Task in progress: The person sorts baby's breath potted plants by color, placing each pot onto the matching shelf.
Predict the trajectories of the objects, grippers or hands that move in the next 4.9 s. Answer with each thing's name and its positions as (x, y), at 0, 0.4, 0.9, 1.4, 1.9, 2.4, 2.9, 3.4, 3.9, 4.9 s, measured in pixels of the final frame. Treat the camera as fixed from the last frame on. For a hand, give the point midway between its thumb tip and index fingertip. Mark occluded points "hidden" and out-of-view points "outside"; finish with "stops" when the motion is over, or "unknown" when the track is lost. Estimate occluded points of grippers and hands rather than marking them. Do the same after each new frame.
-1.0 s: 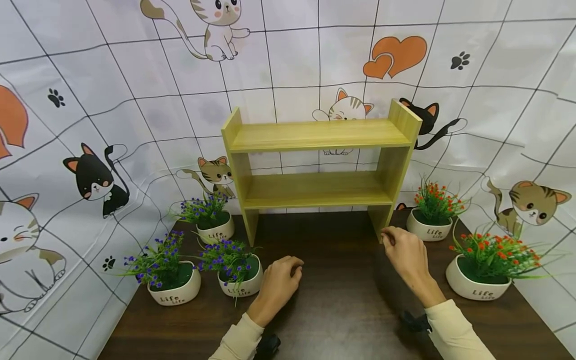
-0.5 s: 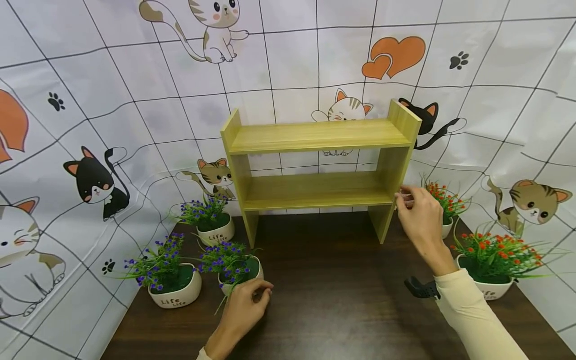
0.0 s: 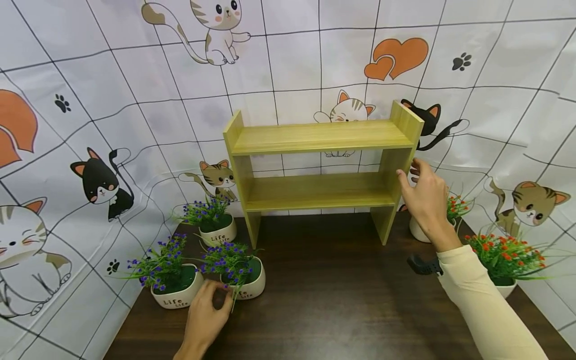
purple flower plant in white pot: (240, 275) (240, 275) (240, 274) (239, 274) (244, 271) (257, 257) (280, 243) (304, 227) (327, 212) (356, 189)
left hand: (228, 290) (226, 273) (235, 273) (237, 273) (239, 272) (253, 259) (275, 246) (299, 228) (320, 219) (344, 193)

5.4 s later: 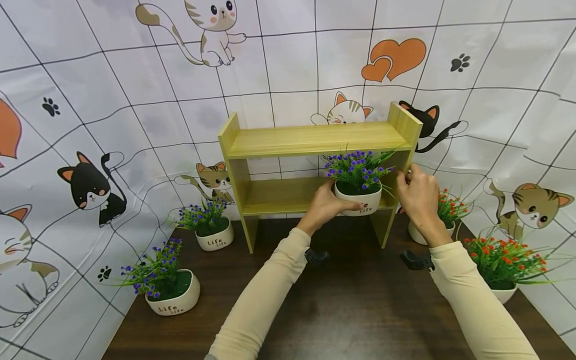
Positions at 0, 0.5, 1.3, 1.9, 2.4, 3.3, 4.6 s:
purple flower plant in white pot: (357, 187) (361, 184) (368, 181) stops
left hand: (349, 190) (353, 186) (355, 178) (353, 175) (344, 180) (307, 198) (202, 237)

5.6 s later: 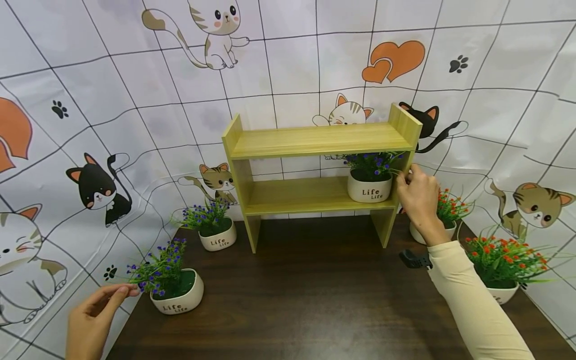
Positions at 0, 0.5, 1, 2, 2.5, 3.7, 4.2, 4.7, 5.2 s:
purple flower plant in white pot: (173, 284) (173, 284) (173, 283) (179, 282) (195, 263) (258, 225) (285, 199) (306, 193) (316, 187)
left hand: (129, 283) (145, 292) (168, 286) (169, 285) (187, 266) (251, 229) (280, 206) (300, 198) (309, 192)

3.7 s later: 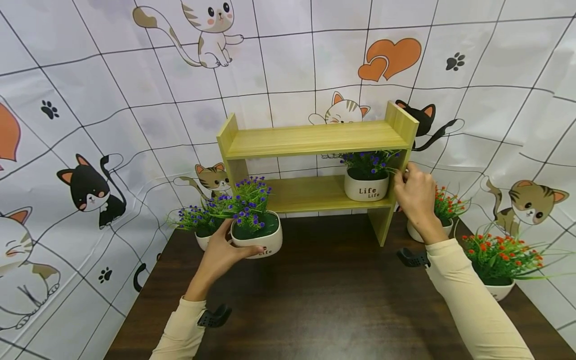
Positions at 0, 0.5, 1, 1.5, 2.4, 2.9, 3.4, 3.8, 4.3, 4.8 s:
purple flower plant in white pot: (254, 226) (281, 200) (302, 192) (313, 187) (317, 182) stops
left hand: (247, 230) (277, 206) (297, 198) (305, 191) (311, 180) (312, 178) (311, 177) (309, 178) (303, 178) (294, 179)

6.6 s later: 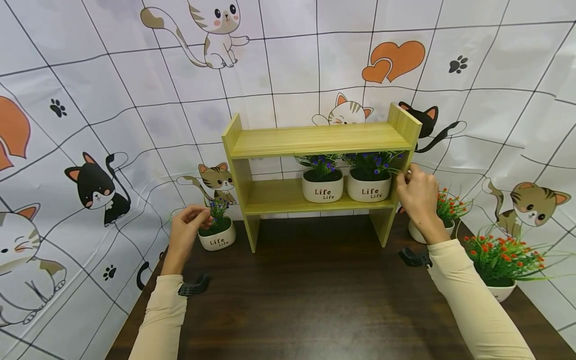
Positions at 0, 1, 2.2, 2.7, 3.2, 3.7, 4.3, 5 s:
left hand: (208, 210) (189, 231) (211, 231) (212, 232) (212, 231) (211, 232) (207, 228) (207, 225)

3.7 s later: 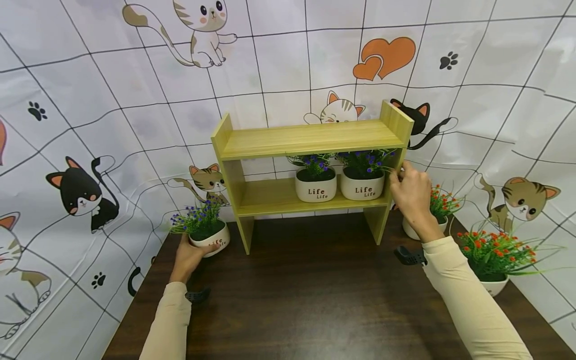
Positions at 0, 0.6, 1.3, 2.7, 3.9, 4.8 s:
purple flower plant in white pot: (205, 232) (201, 227) (201, 222) (243, 209) (265, 189) (267, 185)
left hand: (204, 234) (200, 231) (199, 228) (240, 216) (259, 196) (258, 187)

